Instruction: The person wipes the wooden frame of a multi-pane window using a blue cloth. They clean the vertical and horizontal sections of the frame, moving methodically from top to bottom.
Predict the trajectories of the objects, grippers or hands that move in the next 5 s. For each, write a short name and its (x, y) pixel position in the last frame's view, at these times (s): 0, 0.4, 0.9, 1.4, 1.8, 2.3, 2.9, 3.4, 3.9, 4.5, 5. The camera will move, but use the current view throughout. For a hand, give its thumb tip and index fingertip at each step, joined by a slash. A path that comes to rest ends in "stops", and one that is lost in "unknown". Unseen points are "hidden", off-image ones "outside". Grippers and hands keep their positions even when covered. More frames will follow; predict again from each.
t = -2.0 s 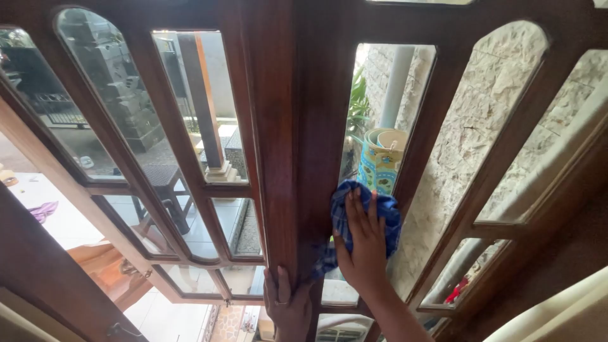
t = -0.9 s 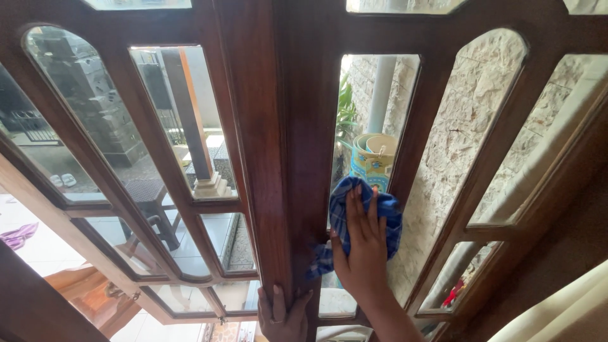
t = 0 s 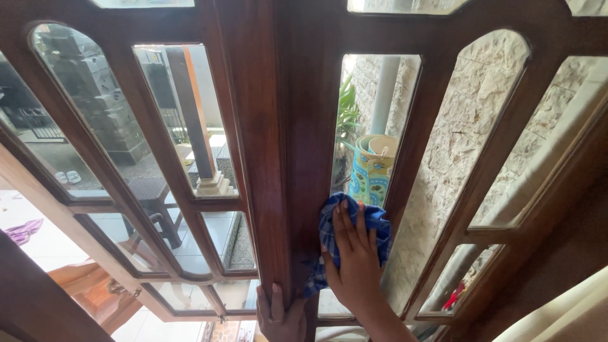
blue checked cloth: (352, 236) (368, 207) (366, 227) (362, 229) (365, 213) (355, 236) (359, 229) (355, 248) (349, 283) (345, 297) (324, 335)
left hand: (298, 302)/(305, 294) (295, 302)/(306, 290) (295, 302)/(307, 290) (294, 300)/(307, 291) (297, 296)/(307, 291) (297, 297)/(308, 293) (301, 299)/(308, 293) (302, 296)/(308, 292) (301, 297)/(308, 297) (292, 302)/(310, 280) (294, 303)/(312, 281)
right hand: (325, 246)/(336, 208) (336, 216)/(348, 178) (335, 237)/(350, 200) (331, 240)/(345, 202) (333, 221)/(349, 183) (326, 246)/(337, 210) (332, 236)/(341, 202) (330, 262)/(336, 228) (324, 297)/(328, 264) (324, 312)/(326, 276) (320, 328)/(319, 299)

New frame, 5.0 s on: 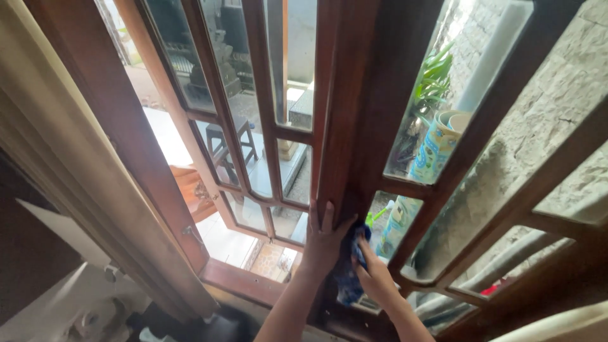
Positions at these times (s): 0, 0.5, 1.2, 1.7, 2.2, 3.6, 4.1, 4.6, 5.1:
blue checked cloth: (353, 263) (298, 220) (219, 158) (217, 108) (278, 95) (276, 57) (276, 85) (277, 73) (280, 113)
left hand: (335, 229)/(355, 215) (254, 209)/(271, 199) (217, 163)/(201, 147) (216, 116)/(195, 99) (293, 101)/(301, 84) (297, 59)/(297, 30) (306, 91)/(286, 62) (294, 67)/(289, 40) (294, 110)/(297, 94)

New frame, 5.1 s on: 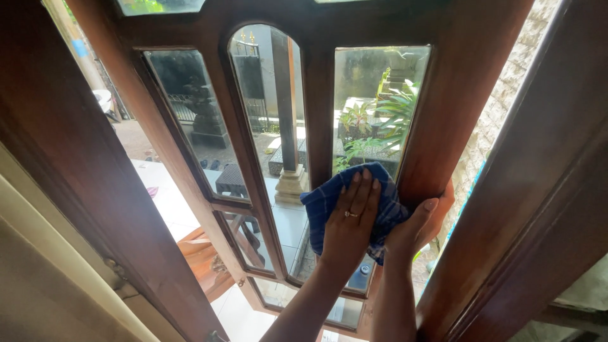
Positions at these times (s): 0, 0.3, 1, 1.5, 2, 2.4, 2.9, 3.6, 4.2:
blue checked cloth: (353, 209) (357, 181) (335, 222) (288, 207) (271, 139) (275, 177) (273, 142) (251, 98) (262, 161)
left hand: (371, 202)/(378, 183) (381, 171)/(383, 144) (353, 219)/(355, 204) (307, 199)/(299, 177) (292, 130)/(288, 99) (295, 170)/(288, 145) (321, 150)/(271, 100) (275, 101)/(276, 61) (288, 165)/(288, 137)
right hand: (439, 203)/(445, 174) (438, 204)/(443, 174) (439, 203)/(445, 175) (438, 203)/(446, 175) (436, 200)/(443, 175) (436, 196)/(443, 176) (435, 192)/(440, 181) (453, 195)/(436, 196) (439, 206)/(421, 216)

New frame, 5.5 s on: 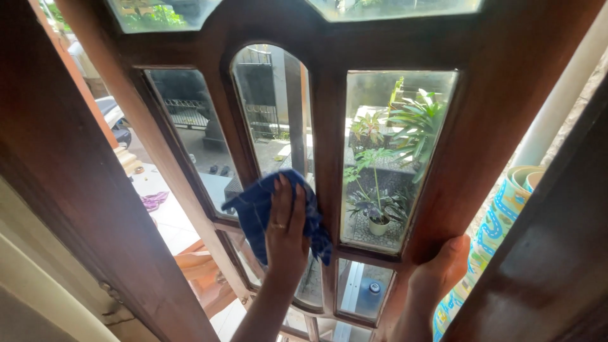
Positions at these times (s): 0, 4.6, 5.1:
blue checked cloth: (278, 216) (288, 267) (287, 276)
left hand: (302, 213)/(300, 189) (312, 277)/(311, 252) (307, 281)/(308, 259)

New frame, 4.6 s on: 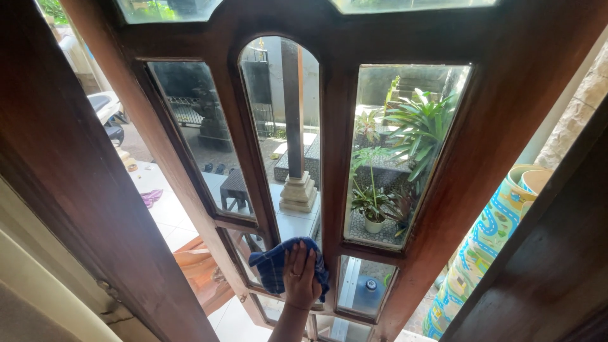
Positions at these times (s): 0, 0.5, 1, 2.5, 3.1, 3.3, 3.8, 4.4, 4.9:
blue checked cloth: (291, 267) (290, 275) (284, 256) (285, 244) (298, 290) (299, 291) (292, 266) (288, 264) (290, 273)
left hand: (315, 277)/(314, 252) (309, 281)/(311, 258) (313, 268)/(314, 242) (305, 248)/(317, 226) (315, 294)/(315, 269) (316, 296)/(313, 270) (309, 274)/(316, 248) (305, 276)/(318, 250) (306, 289)/(314, 256)

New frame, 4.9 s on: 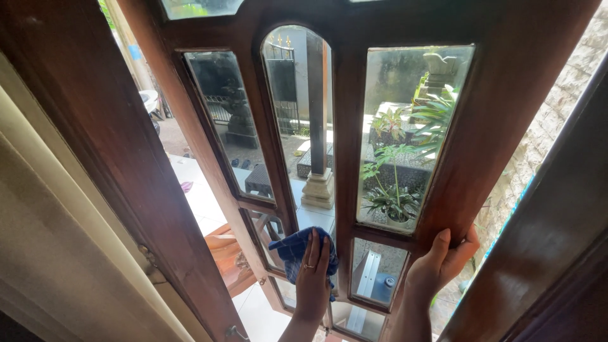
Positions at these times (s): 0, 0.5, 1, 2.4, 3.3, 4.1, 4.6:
blue checked cloth: (305, 254) (303, 237) (309, 270) (313, 282) (305, 259) (320, 339) outside
left hand: (320, 271)/(328, 238) (321, 247)/(315, 214) (323, 276)/(315, 248) (328, 292)/(327, 266) (326, 269)/(324, 247) (304, 341)/(316, 299) outside
right hand: (447, 235)/(461, 221) (447, 235)/(462, 221) (447, 234)/(463, 221) (446, 232)/(465, 220) (446, 235)/(466, 226) (437, 278)/(470, 266) outside

